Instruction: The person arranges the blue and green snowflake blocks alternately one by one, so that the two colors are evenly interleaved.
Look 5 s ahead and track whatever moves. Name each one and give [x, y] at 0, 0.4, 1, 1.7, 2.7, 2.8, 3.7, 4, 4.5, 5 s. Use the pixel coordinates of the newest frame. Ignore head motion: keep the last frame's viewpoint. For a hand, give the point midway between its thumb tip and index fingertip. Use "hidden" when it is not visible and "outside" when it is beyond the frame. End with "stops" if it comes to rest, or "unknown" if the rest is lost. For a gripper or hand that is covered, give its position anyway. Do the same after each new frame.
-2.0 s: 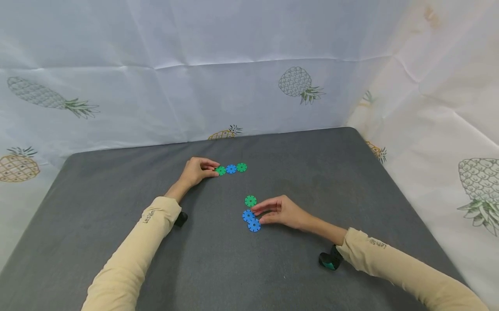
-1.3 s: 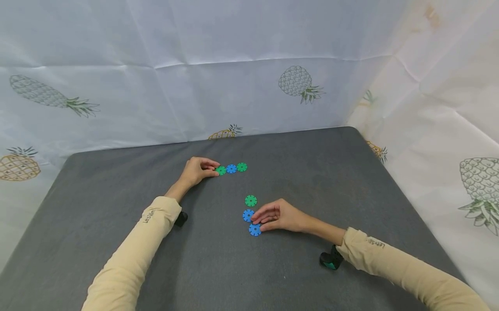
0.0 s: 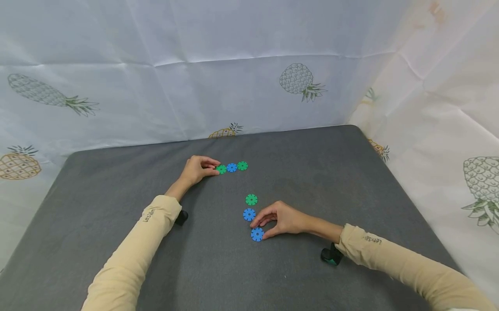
blue snowflake block: [257, 234] [258, 235] [259, 232] [259, 222] [265, 176] [266, 176] [269, 168] [269, 166] [265, 163] [258, 161]
right hand: [258, 237] [255, 241] [256, 239] [258, 225] [266, 178] [266, 177] [269, 168] [269, 165] [264, 163] [257, 160]

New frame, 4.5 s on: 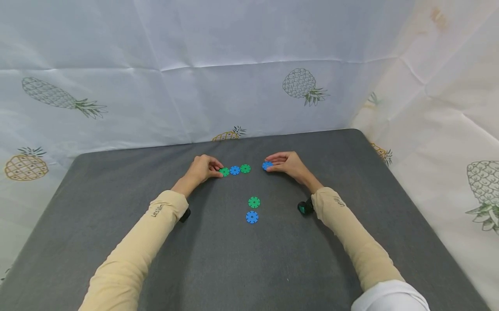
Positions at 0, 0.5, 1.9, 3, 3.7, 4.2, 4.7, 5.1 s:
blue snowflake block: [267, 166] [261, 163] [256, 164] stops
right hand: [267, 165] [260, 162] [254, 164] [257, 165] [255, 165] [257, 163] [265, 168] [264, 177]

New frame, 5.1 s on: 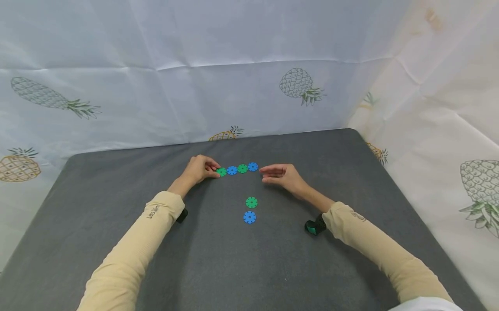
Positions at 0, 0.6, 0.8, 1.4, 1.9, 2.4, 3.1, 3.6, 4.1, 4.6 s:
green snowflake block: [251, 202] [251, 202] [251, 202] [251, 202] [251, 202] [251, 201] [251, 200] [257, 193] [260, 190] [268, 179]
right hand: [262, 177] [257, 195] [255, 200] [253, 201] [250, 202] [248, 201] [249, 201] [256, 194] [261, 190] [268, 179]

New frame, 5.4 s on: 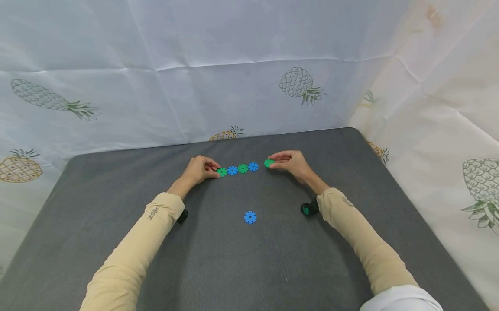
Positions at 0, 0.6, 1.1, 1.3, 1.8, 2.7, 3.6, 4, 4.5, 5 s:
right hand: [271, 164] [269, 162] [265, 163] [263, 164] [265, 164] [267, 159] [269, 176] [266, 189] [256, 208] [249, 218]

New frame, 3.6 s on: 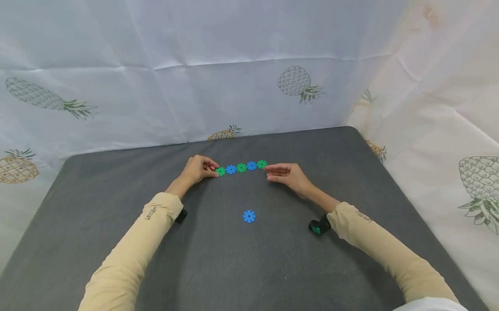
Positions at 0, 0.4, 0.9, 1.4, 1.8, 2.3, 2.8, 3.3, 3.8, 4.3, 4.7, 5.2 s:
blue snowflake block: [249, 216] [249, 216] [249, 216] [249, 216] [248, 217] [249, 219] [250, 217] [253, 205] [258, 200] [264, 196] [271, 190] [279, 186]
right hand: [268, 175] [265, 188] [254, 207] [247, 217] [246, 219] [245, 222] [247, 221] [251, 207] [256, 201] [263, 196] [270, 191] [279, 186]

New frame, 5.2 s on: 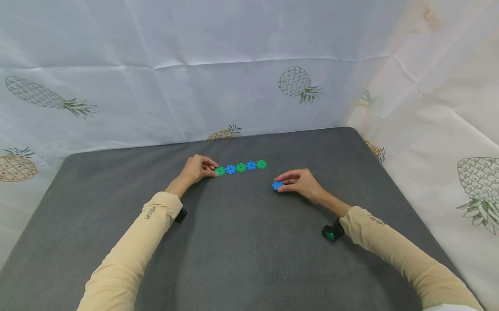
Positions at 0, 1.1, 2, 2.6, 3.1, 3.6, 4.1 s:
blue snowflake block: [278, 186] [283, 172] [275, 163] [273, 162] stops
right hand: [278, 186] [284, 172] [275, 162] stops

